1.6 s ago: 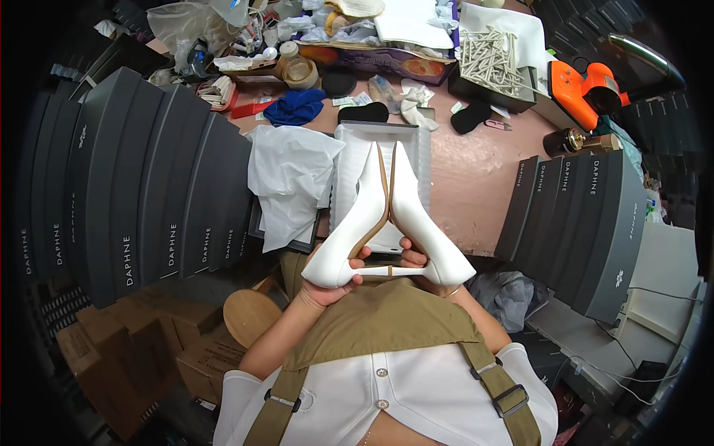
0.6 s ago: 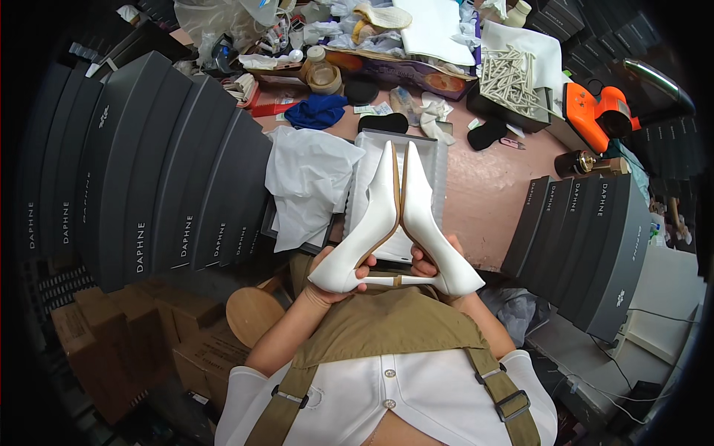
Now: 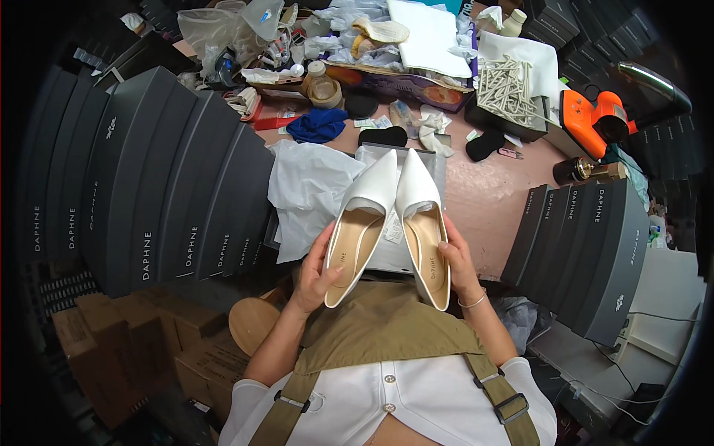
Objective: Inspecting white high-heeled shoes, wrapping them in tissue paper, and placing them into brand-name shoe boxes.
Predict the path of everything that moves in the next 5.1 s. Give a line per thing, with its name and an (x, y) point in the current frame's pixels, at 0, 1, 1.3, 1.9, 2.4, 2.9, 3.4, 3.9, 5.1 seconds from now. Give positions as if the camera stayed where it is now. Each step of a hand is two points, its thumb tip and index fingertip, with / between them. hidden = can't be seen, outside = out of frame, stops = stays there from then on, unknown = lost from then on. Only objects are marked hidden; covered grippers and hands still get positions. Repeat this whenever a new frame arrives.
white high-heeled shoe: (360, 226) (370, 214) (390, 215) (380, 189) stops
white high-heeled shoe: (423, 227) (412, 215) (430, 219) (398, 236) (388, 236) (346, 248) (331, 233) (336, 243) (359, 258)
small white wiping cloth: (434, 133) (434, 133) (434, 133) (434, 133) (434, 133) (434, 133) (436, 141) (438, 131) (375, 231)
left hand: (339, 266)/(334, 225) (359, 257)/(343, 223) (374, 245)/(364, 221) (399, 197)/(375, 162) (360, 175)/(365, 169) (328, 179)/(339, 171) (316, 179)/(325, 173) (318, 190)/(331, 183) (339, 192)/(361, 181)
right hand: (439, 243)/(435, 213) (425, 238)/(442, 203) (441, 238)/(457, 208) (412, 257)/(425, 219) (406, 256)/(416, 220) (433, 173)/(428, 170) (443, 124)/(449, 129) (454, 109)/(452, 113) (383, 243)/(377, 228)

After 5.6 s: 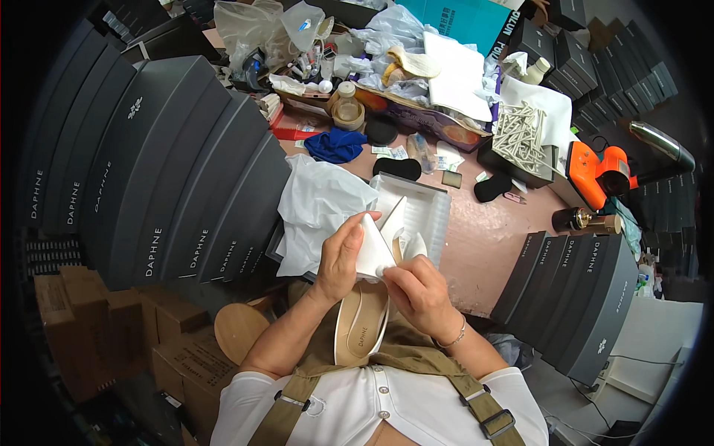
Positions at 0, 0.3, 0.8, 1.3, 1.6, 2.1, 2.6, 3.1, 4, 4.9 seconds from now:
small white wiping cloth: (413, 248) (416, 256) (409, 253) (390, 254) (386, 259) (404, 248) (411, 239) (385, 279) (383, 286) (383, 291)
left hand: (357, 224)/(377, 216) (356, 227)/(375, 218) (353, 225)/(374, 216) (367, 228)/(381, 222) (365, 229)/(379, 224) (360, 228)/(374, 223) (358, 226)/(371, 220) (356, 224)/(370, 218) (348, 223)/(366, 220) (345, 224)/(363, 221)
right hand: (388, 279)/(385, 267) (385, 278)/(384, 267) (420, 242)/(418, 243) (387, 268)/(387, 254) (388, 272)/(385, 259) (385, 276)/(380, 264) (383, 271)/(379, 259) (380, 264)/(376, 253) (376, 266)/(372, 254) (378, 272)/(374, 261)

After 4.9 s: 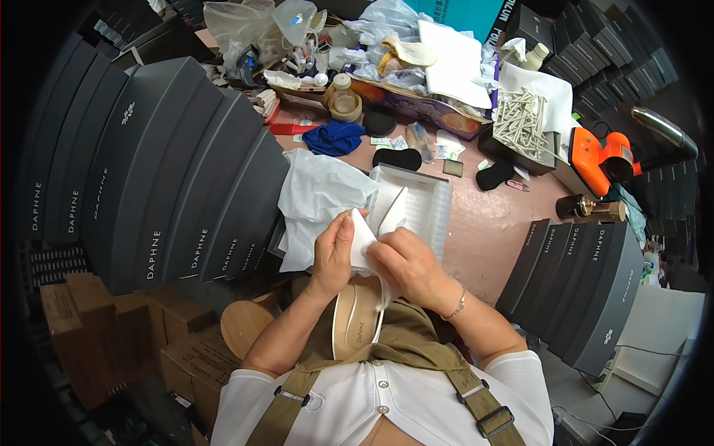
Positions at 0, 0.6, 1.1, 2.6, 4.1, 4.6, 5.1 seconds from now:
white high-heeled shoe: (359, 284) (358, 279) (357, 284) (363, 282) (318, 248) (318, 253) (320, 259)
small white wiping cloth: (385, 287) (413, 295) (391, 241) (402, 252) (349, 93) (349, 93) (363, 163)
left hand: (345, 219)/(364, 216) (338, 216)/(358, 212) (340, 218)/(360, 212) (349, 216)/(368, 212) (295, 199)/(315, 196) (292, 205)/(314, 200) (295, 207)/(316, 201)
right hand: (380, 267)/(376, 256) (401, 272)/(398, 265) (379, 271)/(377, 259) (400, 235)/(401, 229) (355, 92)/(362, 78) (356, 93)/(362, 79) (363, 155)/(362, 152)

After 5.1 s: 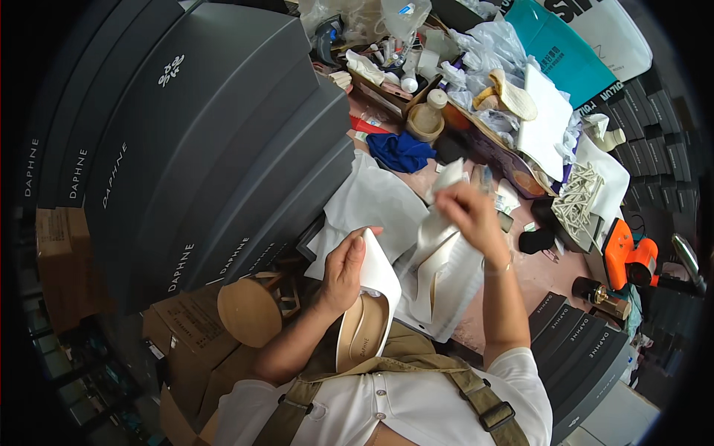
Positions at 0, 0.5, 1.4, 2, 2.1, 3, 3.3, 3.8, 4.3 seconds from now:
white high-heeled shoe: (369, 300) (405, 341) (404, 343) (403, 342) (401, 341) (393, 339) (393, 338) (393, 340) (395, 346)
small white wiping cloth: (440, 206) (427, 355) (429, 359) (443, 342) (442, 348) (420, 350) stops
left hand: (359, 238)/(379, 232) (416, 283)/(430, 271) (416, 288)/(429, 279) (406, 282)/(424, 273) (404, 282)/(422, 271) (407, 282)/(421, 272) (404, 280)/(419, 270) (406, 283)/(420, 274) (409, 290)/(424, 278)
right hand: (443, 199)/(441, 193) (427, 331)/(431, 325) (427, 336)/(430, 332) (450, 322)/(451, 316) (445, 326)/(446, 320) (419, 324)/(423, 319) (417, 327)/(422, 323) (419, 324)/(423, 318) (423, 332)/(430, 326)

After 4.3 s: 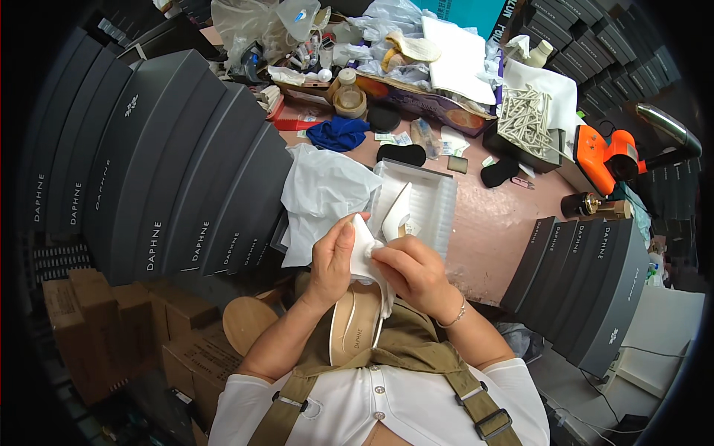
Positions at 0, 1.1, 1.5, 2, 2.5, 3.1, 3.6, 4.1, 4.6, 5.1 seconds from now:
white high-heeled shoe: (358, 290) (363, 281) (362, 283) (363, 264) (366, 248) (367, 242) (359, 238) (357, 237) (351, 231) (336, 236)
small white wiping cloth: (383, 284) (403, 259) (409, 283) (412, 276) (410, 276) (417, 270) (412, 298) (409, 300) (399, 298) (419, 289)
left hand: (347, 225)/(367, 218) (347, 244)/(357, 219) (344, 273)/(387, 263) (351, 256)/(377, 249) (382, 271)/(345, 221) (337, 229)/(357, 217) (342, 221)/(327, 204) (332, 217)/(327, 205) (339, 232)/(324, 204) (322, 238)/(344, 225)
right hand: (378, 267)/(379, 255) (398, 228)/(396, 228) (411, 251)/(405, 251) (417, 256)/(410, 255) (414, 252)/(409, 252) (422, 248)/(417, 248) (409, 279)/(408, 280) (404, 283)/(403, 284) (398, 283)/(399, 280) (421, 271)/(420, 273)

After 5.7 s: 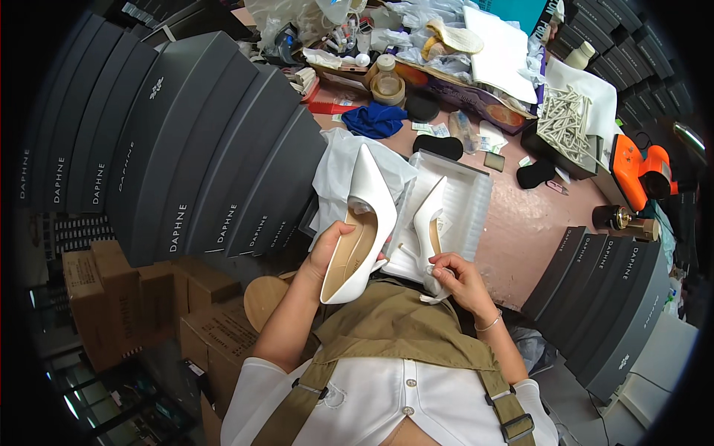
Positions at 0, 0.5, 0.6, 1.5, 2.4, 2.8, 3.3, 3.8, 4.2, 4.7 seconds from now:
white high-heeled shoe: (428, 225) (428, 225) (428, 225) (429, 227) (415, 213) (398, 228) (409, 239) (411, 257) (414, 263) (421, 262)
white high-heeled shoe: (365, 226) (357, 229) (354, 227) (343, 211) (366, 208) stops
small white wiping cloth: (434, 287) (433, 287) (433, 286) (432, 285) (411, 297) (441, 301) (443, 288) (435, 290) (436, 294) (443, 286)
left hand: (349, 225)/(381, 226) (364, 221)/(381, 214) (361, 219)/(380, 210) (343, 190)/(359, 182) (402, 222)/(393, 190) (380, 224)/(418, 230) (396, 229)/(394, 207) (418, 245)/(395, 207) (414, 239)/(399, 212) (381, 243)/(408, 228)
right hand: (434, 271)/(435, 272) (432, 270)/(433, 271) (433, 270)/(433, 270) (425, 262)/(428, 259) (414, 286)/(417, 281) (445, 276)/(445, 275) (446, 262)/(447, 263) (426, 265)/(426, 267) (429, 273)/(429, 275) (440, 260)/(436, 261)

